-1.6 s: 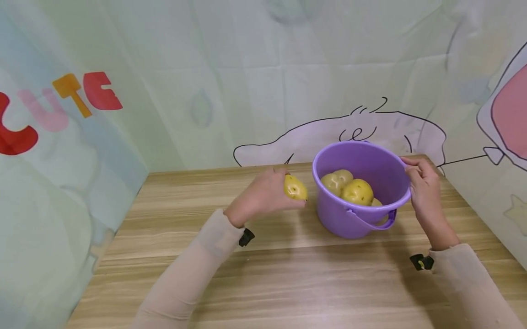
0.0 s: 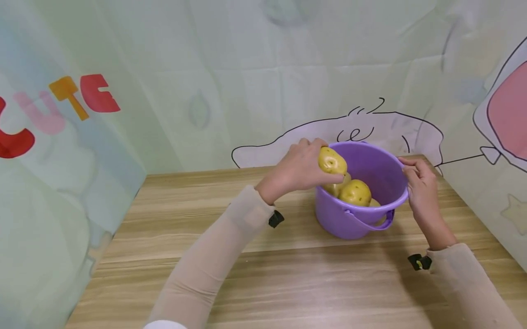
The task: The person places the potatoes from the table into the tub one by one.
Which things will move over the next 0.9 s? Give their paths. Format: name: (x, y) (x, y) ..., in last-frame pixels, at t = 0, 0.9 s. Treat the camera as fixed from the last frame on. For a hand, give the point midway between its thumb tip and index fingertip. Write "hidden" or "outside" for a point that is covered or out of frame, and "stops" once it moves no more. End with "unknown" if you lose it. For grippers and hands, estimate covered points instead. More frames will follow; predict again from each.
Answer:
yellow potato: (331, 162) (367, 185)

